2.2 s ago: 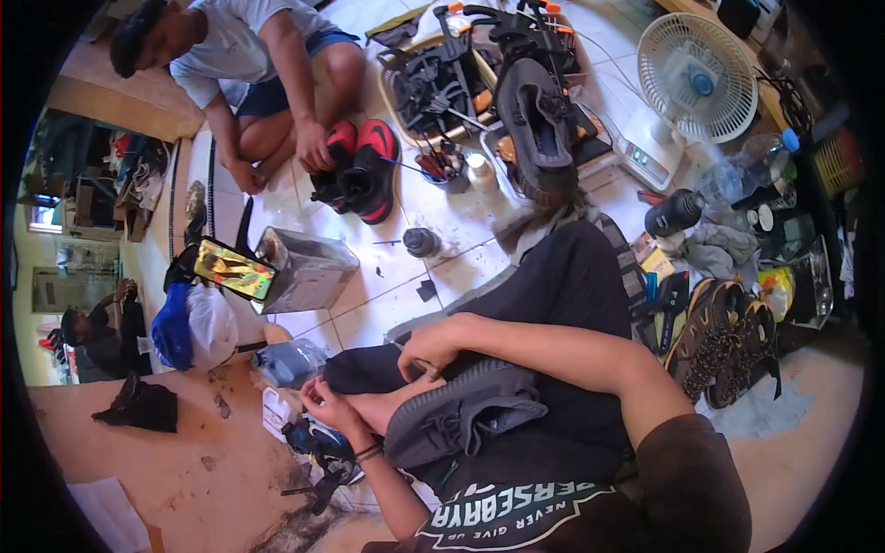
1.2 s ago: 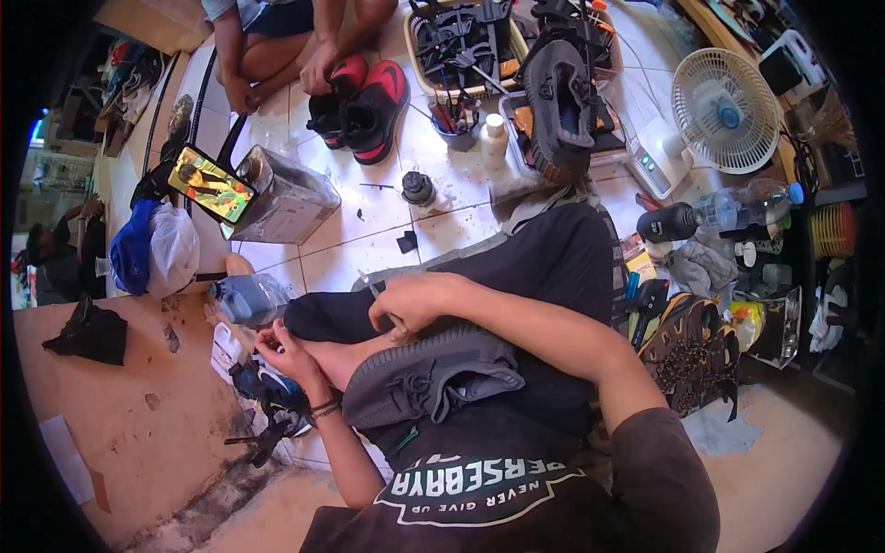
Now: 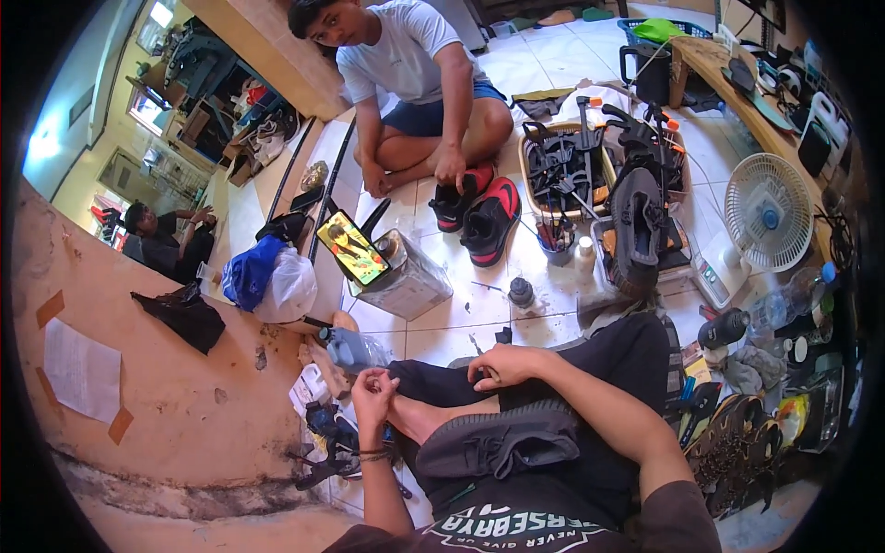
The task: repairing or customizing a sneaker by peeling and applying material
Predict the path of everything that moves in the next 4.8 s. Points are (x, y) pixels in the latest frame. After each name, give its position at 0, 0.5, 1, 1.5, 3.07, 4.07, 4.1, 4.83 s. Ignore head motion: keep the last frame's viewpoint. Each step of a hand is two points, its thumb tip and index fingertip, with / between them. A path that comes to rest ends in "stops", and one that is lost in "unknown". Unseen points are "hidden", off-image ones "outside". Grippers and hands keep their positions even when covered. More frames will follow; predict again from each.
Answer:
thin metal hand tool: (481, 357) (557, 286) (580, 268) (493, 362) (519, 353) (517, 353) (517, 353) (508, 343)
left hand: (397, 379)/(385, 372) (401, 364)/(397, 371) (415, 358)/(413, 358) (432, 360)/(429, 360) (516, 365)/(509, 352) (517, 362)/(508, 347) (517, 360)/(508, 345) (504, 353)/(499, 333)
right hand: (479, 390)/(474, 378) (533, 279)/(529, 305) (552, 266)/(560, 295) (496, 372)/(505, 363) (500, 337)/(518, 326) (504, 335)/(518, 325) (504, 334)/(518, 325) (502, 327)/(504, 324)

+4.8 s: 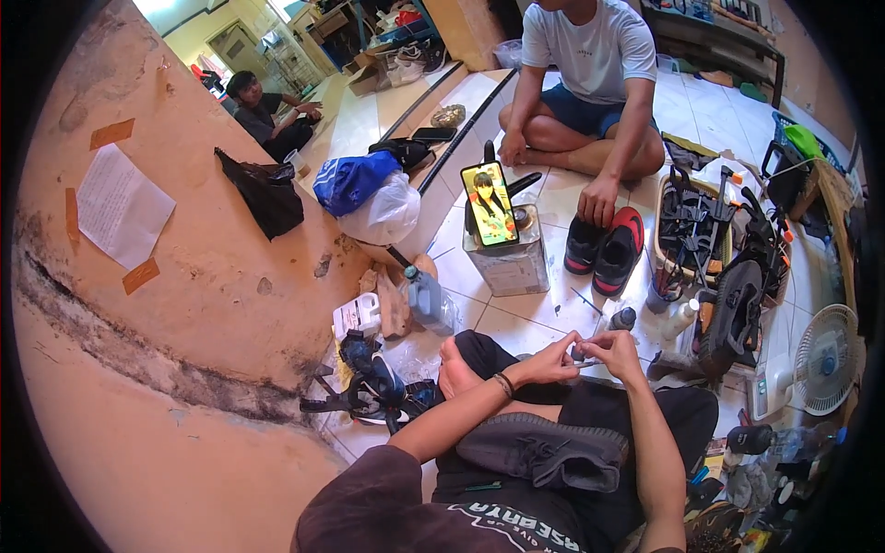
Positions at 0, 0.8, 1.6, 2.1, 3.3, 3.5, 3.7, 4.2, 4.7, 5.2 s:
left hand: (576, 371)/(580, 351) (578, 371)/(586, 348) (580, 379)/(596, 361) (582, 377)/(595, 360) (580, 372)/(595, 355) (578, 373)/(593, 357) stops
right hand: (585, 346)/(587, 345) (586, 344)/(594, 343) (600, 361)/(600, 360) (598, 361)/(598, 354) (596, 355)/(601, 351) (596, 358)/(601, 353) (595, 363)/(601, 358) (596, 364)/(596, 361) (596, 356)/(598, 354) (593, 355)/(594, 353)

